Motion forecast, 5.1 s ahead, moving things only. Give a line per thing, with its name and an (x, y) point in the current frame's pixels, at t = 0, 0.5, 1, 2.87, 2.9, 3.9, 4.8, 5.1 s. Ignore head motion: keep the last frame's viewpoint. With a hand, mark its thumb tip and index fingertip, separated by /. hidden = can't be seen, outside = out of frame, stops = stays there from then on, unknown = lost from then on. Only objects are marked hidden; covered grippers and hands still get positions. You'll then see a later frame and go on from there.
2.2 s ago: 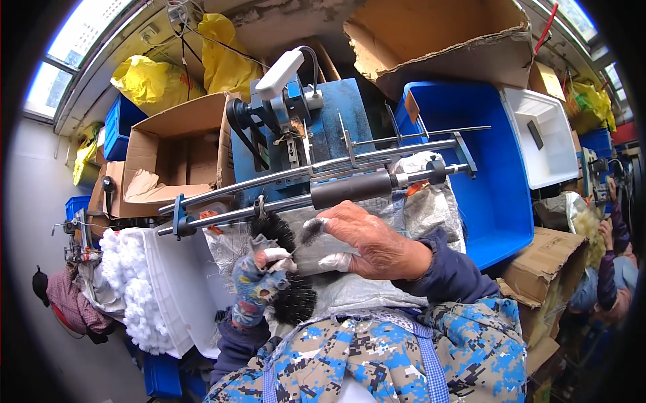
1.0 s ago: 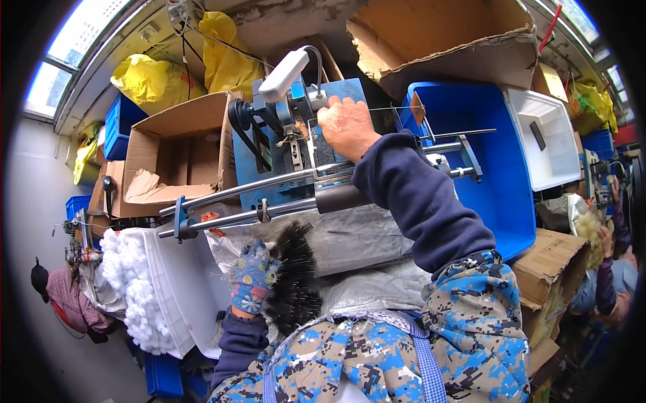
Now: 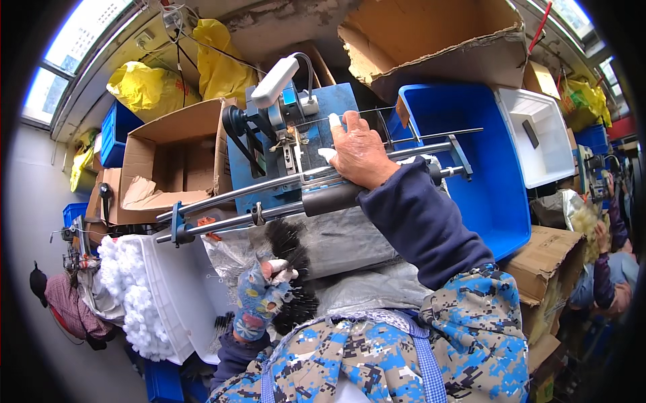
sliding metal carriage with gray grip: (341, 196) (327, 200) (345, 197) stops
left hand: (285, 272)/(285, 265) (278, 273)/(277, 264) (284, 268)/(284, 260) (275, 273)/(275, 261) (275, 273)/(275, 262) (269, 274)/(265, 260) (271, 272)/(269, 262) (280, 271)/(273, 256)
right hand: (328, 155)/(336, 126) (320, 162)/(325, 130) (362, 125)/(358, 121) (325, 128)/(323, 125) (325, 129)/(322, 125) (324, 128)/(322, 125) (326, 127)/(326, 121) (338, 154)/(344, 126)

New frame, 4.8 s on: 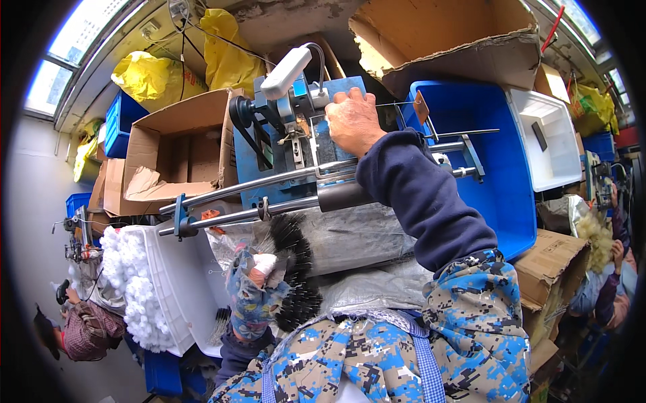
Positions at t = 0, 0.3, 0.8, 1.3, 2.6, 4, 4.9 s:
sliding metal carriage with gray grip: (354, 194) (355, 193) (303, 202) (355, 194) stops
thin wire brush with black bristles: (373, 106) (361, 107) (327, 114) (361, 107) hidden hidden hidden
thin wire brush with black bristles: hidden hidden hidden (266, 258) (370, 108) (359, 109) (363, 108)
left hand: (276, 270)/(274, 260) (285, 269)/(278, 254) (282, 269)/(277, 258) (264, 256)/(257, 243) (267, 265)/(261, 254) (298, 277)/(295, 255) (288, 274)/(277, 248)
right hand: (334, 122)/(334, 115) (346, 150)/(353, 121) (297, 160)/(309, 123) (373, 114)/(368, 105) (330, 122)/(329, 121) (338, 149)/(349, 118) (376, 113)/(374, 100)

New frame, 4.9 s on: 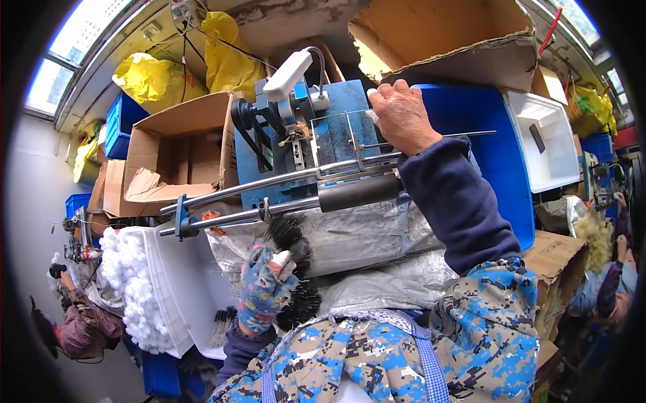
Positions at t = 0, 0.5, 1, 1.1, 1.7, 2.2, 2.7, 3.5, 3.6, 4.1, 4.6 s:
sliding metal carriage with gray grip: (358, 192) (358, 192) (358, 192) (358, 192) (358, 192) (358, 192) (358, 192) (335, 199) (318, 202) (357, 194) (358, 195)
thin wire brush with black bristles: (364, 111) (359, 233) hidden hidden hidden hidden hidden hidden hidden hidden hidden
thin wire brush with black bristles: (285, 264) (278, 261) (384, 118) (356, 113) (371, 110) (370, 111) (371, 109) (346, 114) (335, 116) (362, 111) (361, 117)
left hand: (289, 273)/(278, 247) (285, 270)/(282, 255) (266, 246)/(250, 228) (265, 239)/(252, 223) (269, 251)/(267, 244) (278, 260)/(281, 248) (290, 266)/(289, 255) (299, 263)/(300, 256) (296, 265)/(297, 257) (295, 270)/(285, 252) (285, 266)/(281, 257)
right hand: (378, 116)/(375, 103) (377, 243)/(367, 231) (376, 135)/(365, 129) (354, 124)/(350, 118) (329, 125)/(329, 125) (329, 127)/(328, 125) (333, 123)/(330, 120) (324, 154)/(335, 120) (308, 157)/(321, 122) (355, 149)/(358, 123) (383, 125)/(379, 125)

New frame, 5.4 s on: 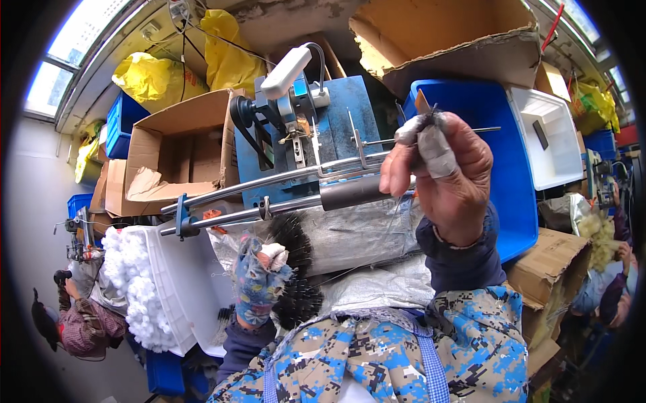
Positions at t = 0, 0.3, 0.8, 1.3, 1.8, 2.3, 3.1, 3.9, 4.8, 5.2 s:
thin wire brush with black bristles: (428, 126) (381, 114) (375, 108) (375, 104) (366, 108) (444, 90) hidden (402, 90) hidden hidden
thin wire brush with black bristles: hidden hidden hidden hidden hidden hidden hidden hidden (309, 228) (379, 115)
left hand: (284, 259)/(279, 248) (279, 262)/(265, 235) (281, 261)/(275, 244) (294, 269)/(287, 254) (296, 255)/(298, 243) (425, 103)/(433, 79) (443, 96)/(434, 94) (379, 106)/(386, 106) (310, 265)/(310, 249) (268, 253)/(262, 237)
right hand: (408, 149)/(388, 143) (347, 118)/(341, 115) (337, 120)/(334, 116) (336, 120)/(333, 112) (351, 150)/(358, 121) (338, 137)/(335, 124) (347, 158)/(347, 137) (350, 153)/(351, 132) (307, 245)/(290, 237) (340, 121)/(336, 116)

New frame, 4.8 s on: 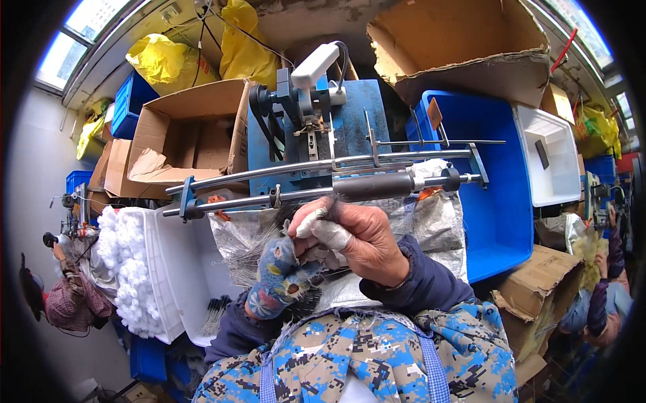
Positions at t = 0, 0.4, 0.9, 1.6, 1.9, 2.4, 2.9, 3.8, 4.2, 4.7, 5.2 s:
sliding metal carriage with gray grip: (372, 186) (372, 186) (372, 186) (372, 186) (369, 189) (331, 193) (367, 191) stops
thin wire brush with black bristles: (325, 217) (394, 119) (391, 112) (387, 109) (378, 111) (353, 111) (377, 110) hidden hidden hidden hidden
thin wire brush with black bristles: hidden hidden hidden hidden hidden hidden hidden (410, 134) (392, 112) (392, 113) (386, 109)
left hand: (317, 257)/(319, 241) (270, 244)/(265, 228) (269, 251)/(266, 238) (282, 252)/(283, 243) (273, 252)/(273, 244) (276, 253)/(273, 244) (270, 247)/(266, 241) (276, 252)/(270, 235) (268, 253)/(265, 235) (288, 264)/(287, 247) (289, 258)/(291, 248)
right hand: (323, 233)/(305, 224) (357, 120)/(353, 115) (353, 122)/(349, 116) (347, 120)/(345, 117) (358, 139)/(366, 113) (322, 149)/(337, 118) (375, 132)/(380, 110) (413, 149)/(395, 149) (354, 117)/(351, 115) (353, 120)/(351, 117) (347, 117)/(343, 114)

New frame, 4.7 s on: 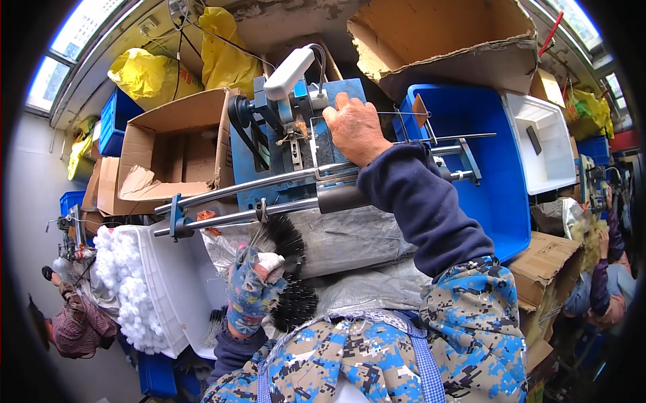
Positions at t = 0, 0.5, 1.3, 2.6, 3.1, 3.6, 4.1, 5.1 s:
sliding metal carriage with gray grip: (354, 196) (354, 196) (322, 201) (355, 196) stops
thin wire brush with black bristles: (376, 112) (370, 109) (340, 113) hidden hidden hidden hidden hidden
thin wire brush with black bristles: hidden hidden hidden (321, 245) (384, 114) (374, 111) stops
left hand: (281, 276)/(279, 259) (282, 269)/(283, 260) (284, 271)/(282, 261) (312, 280)/(304, 268) (261, 260)/(257, 246) (267, 269)/(263, 253) (278, 281)/(267, 257) (281, 269)/(283, 261)
right hand: (337, 123)/(334, 120) (331, 120)/(326, 117) (311, 154)/(324, 123) (334, 240)/(314, 239) (338, 125)/(336, 121) (335, 121)/(331, 118) (334, 120)/(329, 119) (327, 120)/(324, 119)

